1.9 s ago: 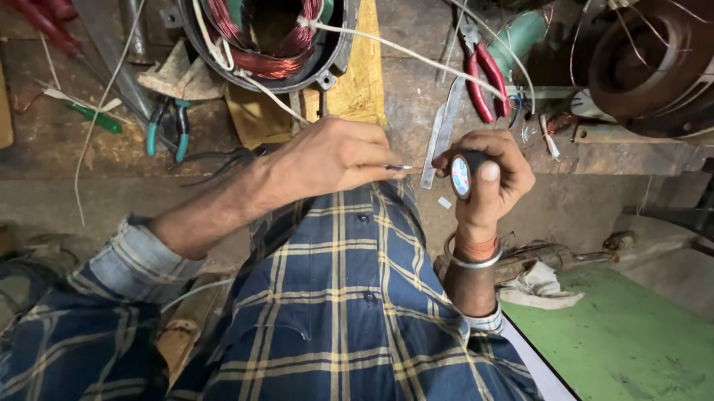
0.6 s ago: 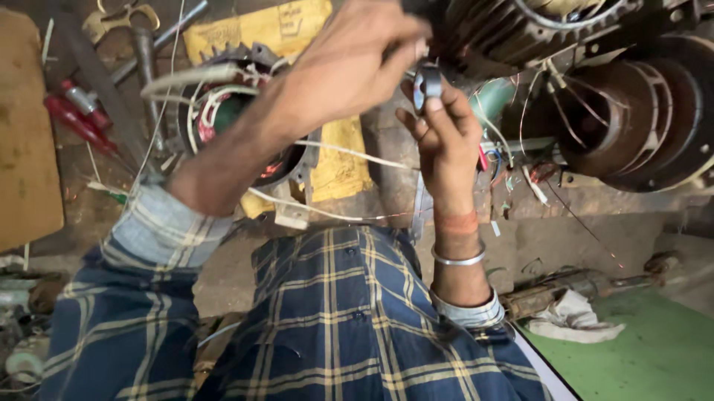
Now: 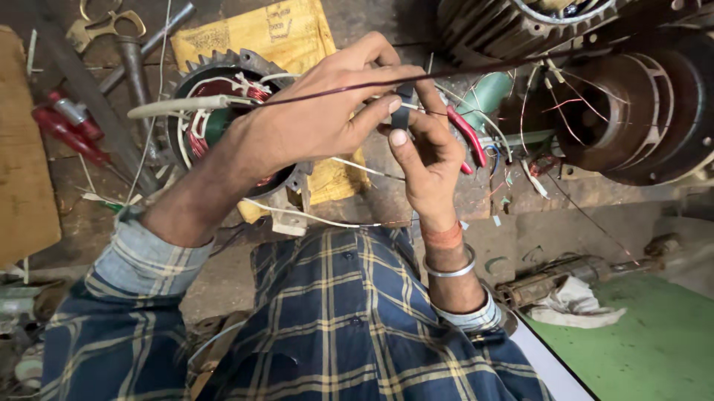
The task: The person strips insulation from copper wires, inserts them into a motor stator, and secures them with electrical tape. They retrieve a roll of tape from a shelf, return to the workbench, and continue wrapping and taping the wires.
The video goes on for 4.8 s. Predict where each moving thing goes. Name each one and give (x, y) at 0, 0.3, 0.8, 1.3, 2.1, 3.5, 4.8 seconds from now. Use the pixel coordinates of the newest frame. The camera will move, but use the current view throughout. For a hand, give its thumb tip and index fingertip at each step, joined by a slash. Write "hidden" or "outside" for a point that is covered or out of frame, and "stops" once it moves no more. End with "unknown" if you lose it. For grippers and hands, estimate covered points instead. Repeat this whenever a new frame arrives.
black electrical tape roll: (402, 108) (400, 119) (402, 121) (453, 63) (414, 100) (413, 89) (415, 96)
white-sleeved lead wire with taped tip: (377, 98) (360, 101) (292, 69) (384, 84) (384, 73) (394, 78) (380, 80)
left hand: (391, 105)/(419, 76) (400, 107)/(416, 86) (407, 88)/(399, 80) (405, 91)/(408, 74) (400, 115)/(411, 60) (427, 30)/(423, 16) (429, 64)/(431, 54)
right hand: (394, 135)/(395, 114) (392, 141)/(393, 120) (432, 130)/(425, 120) (450, 67)/(450, 52) (434, 74)/(438, 69) (435, 64)/(437, 61) (403, 85)/(410, 71)

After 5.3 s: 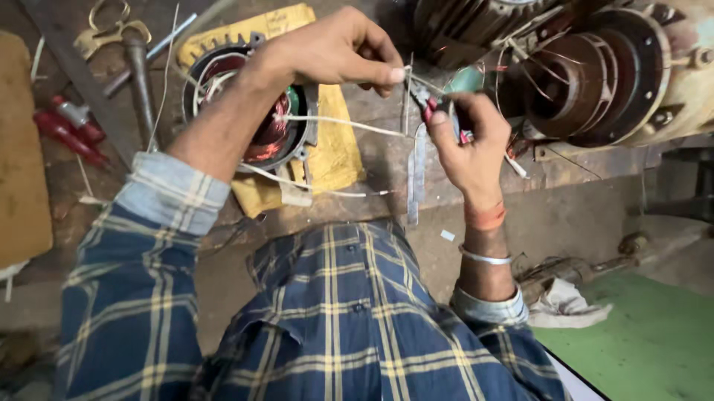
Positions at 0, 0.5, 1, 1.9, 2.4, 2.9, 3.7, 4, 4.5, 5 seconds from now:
black electrical tape roll: (451, 118) (396, 163) stops
white-sleeved lead wire with taped tip: (303, 186) (303, 186) (303, 186) (303, 186) (290, 193) (196, 151) (241, 75) (262, 105) (274, 106) (327, 124)
white-sleeved lead wire with taped tip: (404, 71) (407, 59) (326, 102) stops
left hand: (398, 80)/(400, 80) (397, 59)/(394, 68) (271, 159)/(230, 140) (259, 222)/(199, 150) (274, 185)/(277, 172) (207, 161)/(176, 149) (311, 214)/(295, 209) (319, 209)/(318, 197) (354, 205)/(316, 143) (353, 211)/(348, 160)
right hand: (430, 121)/(441, 108) (451, 142)/(456, 125) (427, 73)/(431, 53) (567, 116)/(565, 113) (398, 250)/(394, 236) (333, 215)/(331, 212) (316, 201)/(316, 196) (313, 206)/(309, 197) (312, 136)/(322, 130) (322, 129)/(343, 114)

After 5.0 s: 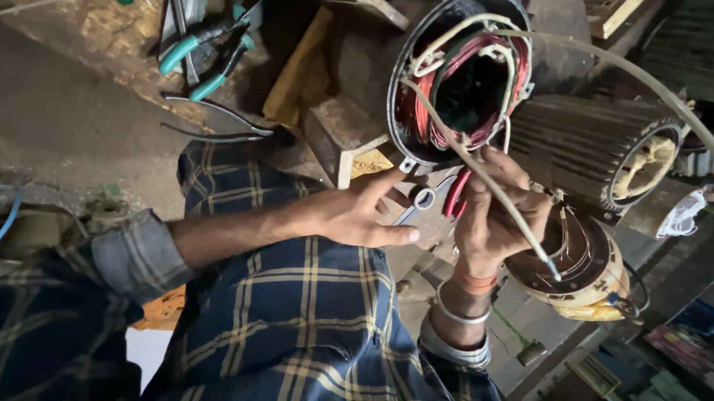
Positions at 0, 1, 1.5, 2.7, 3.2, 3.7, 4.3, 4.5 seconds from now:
white-sleeved lead wire with taped tip: (474, 167) (436, 198) (441, 172) hidden hidden (369, 116) (378, 121) (375, 122)
left hand: (415, 241)/(415, 175) (410, 218)/(432, 210) (412, 213)/(445, 179) (427, 198)/(462, 176) (391, 137)/(402, 128) (388, 124)/(394, 117) (370, 131)/(384, 111) (354, 110)/(369, 109)
right hand: (481, 177)/(505, 185) (472, 190)/(475, 174) (464, 177)/(462, 158) (416, 216)/(417, 209) (417, 244)/(416, 239) (383, 267)/(383, 257) (405, 170)/(392, 161) (392, 180)/(382, 169)

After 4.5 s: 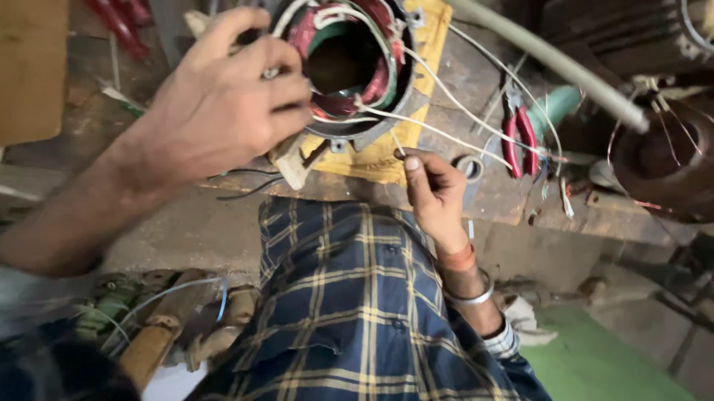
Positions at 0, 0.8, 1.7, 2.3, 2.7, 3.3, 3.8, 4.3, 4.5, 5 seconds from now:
white-sleeved lead wire with taped tip: (348, 120) hidden (317, 120) stops
white-sleeved lead wire with taped tip: (460, 106) (460, 106) (476, 75) (473, 90) (465, 86) (459, 57) (492, 86) (512, 60) (506, 54) (445, 79)
thin white-sleeved lead wire: (441, 133) (441, 133) (437, 235) (409, 246) stops
left hand: (286, 121)/(298, 114) (335, 131)/(392, 108) (419, 217)/(412, 191) (430, 169)/(431, 179) (434, 158)/(441, 179) (436, 190)/(430, 138) (432, 172)/(444, 150) (417, 150)/(435, 145) (404, 152)/(414, 142) (397, 202)/(399, 189)
right hand: (411, 163)/(400, 157) (550, 183)/(555, 162) (526, 198)/(522, 191) (446, 163)/(456, 155) (450, 137)/(447, 127) (451, 90)/(445, 90) (445, 128)/(430, 114) (429, 106)/(435, 97) (417, 113)/(425, 97) (400, 118)/(411, 105)

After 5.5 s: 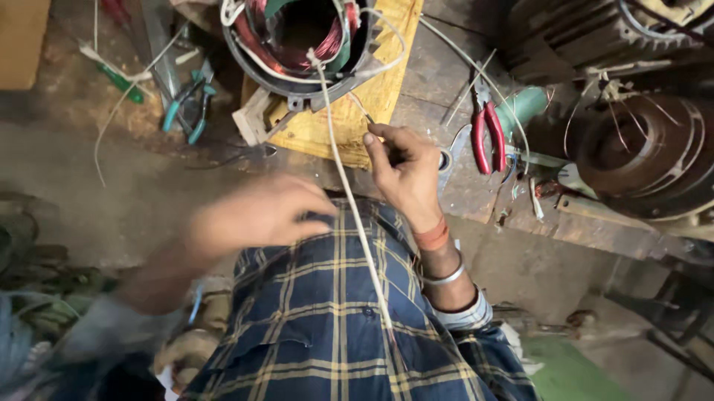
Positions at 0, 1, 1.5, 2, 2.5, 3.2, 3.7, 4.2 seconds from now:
motor stator with copper windings: (299, 31) (298, 54) (296, 49) (295, 36) (291, 42) (295, 47) stops
white-sleeved lead wire with taped tip: (393, 56) (358, 120) (351, 119) (354, 116) (351, 119) (355, 124) (354, 116) (348, 113)
left hand: (336, 225)/(344, 211) (335, 71)/(365, 57) (353, 81)/(367, 52) (350, 65)/(361, 51) (346, 50)/(354, 36) (348, 53)/(353, 34) (353, 39)/(357, 22) (354, 36)/(358, 26)
right hand: (366, 139)/(371, 131) (400, 203)/(396, 187) (418, 250)/(418, 239) (434, 212)/(436, 193) (374, 144)/(365, 154) (378, 164)/(376, 170) (369, 157)/(367, 147) (352, 137)/(354, 137)

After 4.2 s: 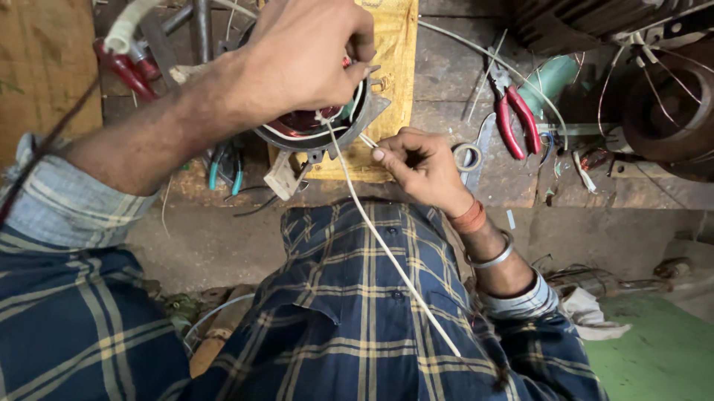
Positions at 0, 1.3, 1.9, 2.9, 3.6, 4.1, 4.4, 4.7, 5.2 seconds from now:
motor stator with copper windings: (307, 89) (301, 86) (306, 76) (296, 68) stops
long thick-sleeved dark red lead wire: (128, 22) hidden hidden (359, 79) (343, 168) (283, 192) (295, 127) (249, 107) (249, 107)
thin white-sleeved lead wire: (382, 239) (382, 239) (382, 239) (382, 239) (382, 239) (382, 239) (488, 94) (401, 158) (401, 158)
left hand: (358, 65)/(360, 53) (348, 72)/(333, 61) (351, 89)/(357, 66) outside (316, 80)/(301, 69) (278, 78)/(293, 73) (241, 48)/(277, 43) (300, 177)/(310, 162) (421, 183)/(426, 179)
right hand: (376, 154)/(378, 152) (381, 134)/(373, 156) (451, 197)/(442, 188) (439, 130)/(428, 124) (522, 305)/(517, 290) (340, 279)/(336, 277) (399, 134)/(379, 125) (406, 153)/(401, 147) (421, 157)/(418, 152)

